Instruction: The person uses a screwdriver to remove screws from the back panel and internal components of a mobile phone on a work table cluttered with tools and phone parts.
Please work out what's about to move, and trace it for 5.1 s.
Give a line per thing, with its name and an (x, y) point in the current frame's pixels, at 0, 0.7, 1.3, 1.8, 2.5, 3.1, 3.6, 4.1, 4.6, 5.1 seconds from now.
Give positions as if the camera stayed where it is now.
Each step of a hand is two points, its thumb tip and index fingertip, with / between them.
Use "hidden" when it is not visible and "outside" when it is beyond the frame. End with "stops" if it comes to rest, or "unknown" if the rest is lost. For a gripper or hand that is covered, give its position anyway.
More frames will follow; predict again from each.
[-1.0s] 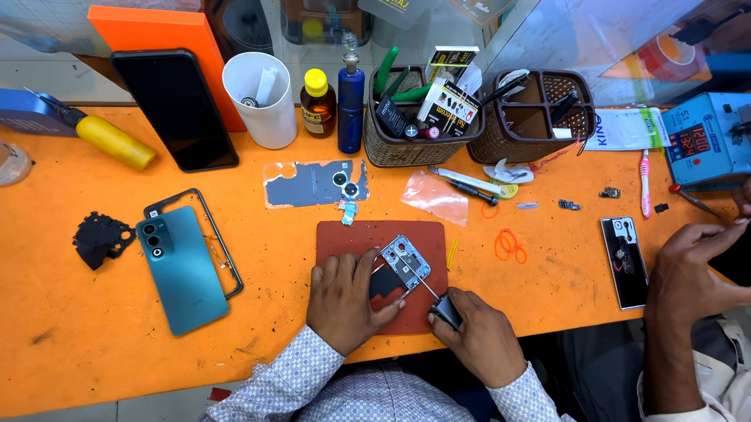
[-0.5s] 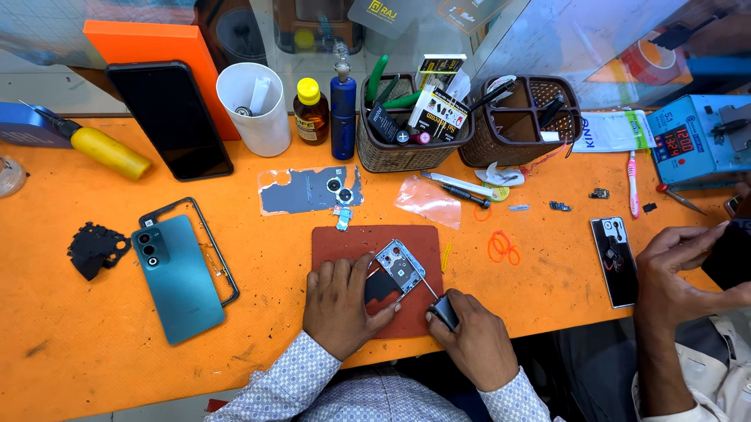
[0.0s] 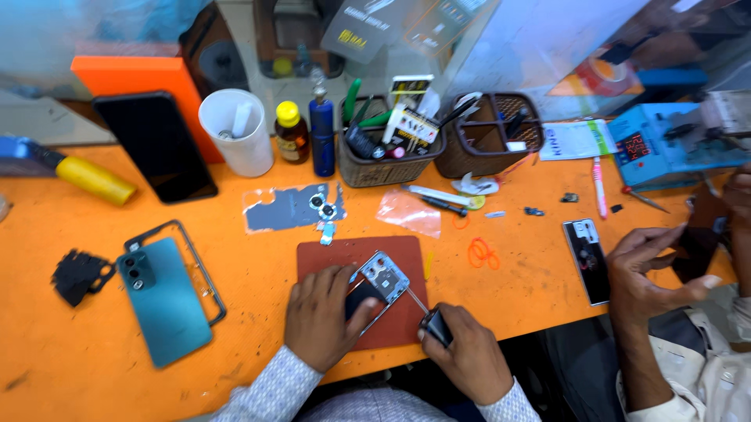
light blue phone mid-frame: (368, 293) (367, 292) (367, 292) (367, 292) (400, 280) (371, 281) (382, 269) (370, 281) (375, 276) (386, 276)
black-handled screwdriver: (432, 320) hidden hidden (511, 353) (461, 353) (466, 351) (472, 341) (491, 334) (445, 340) (381, 278)
left hand: (373, 306)/(352, 265) (351, 352)/(351, 350) (346, 344)/(357, 333) (306, 321)/(319, 289) (400, 299)/(400, 255) (358, 235)/(352, 243) (344, 281)/(340, 266) (319, 307)/(318, 288) (331, 276)/(325, 267) (339, 270)/(333, 265)
right hand: (423, 336)/(437, 312) (693, 269)/(675, 228) (742, 280)/(717, 229) (509, 376)/(509, 338) (746, 284)/(732, 233) outside/(728, 229) (467, 364)/(472, 332) (478, 348)/(491, 327) (436, 356)/(443, 325) (377, 284)/(371, 276)

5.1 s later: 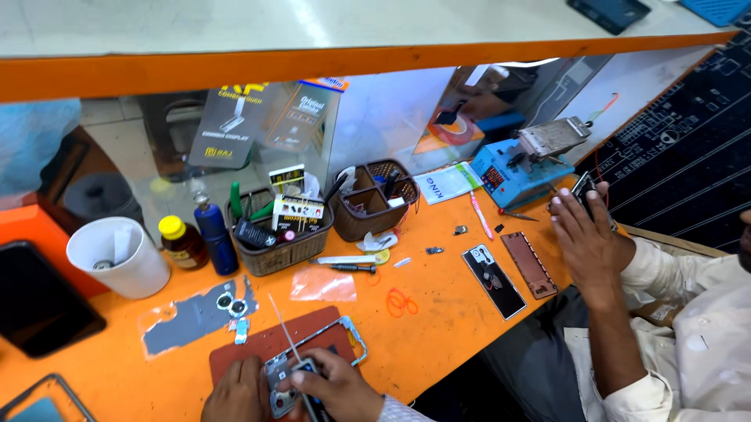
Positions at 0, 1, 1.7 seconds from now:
black-handled screwdriver: (302, 365) (288, 348) (330, 366)
left hand: (265, 370)/(257, 366) (253, 369)/(249, 368) (269, 360)/(260, 351)
right hand: (297, 373)/(292, 366) (279, 345)/(283, 347) (332, 370)/(322, 374)

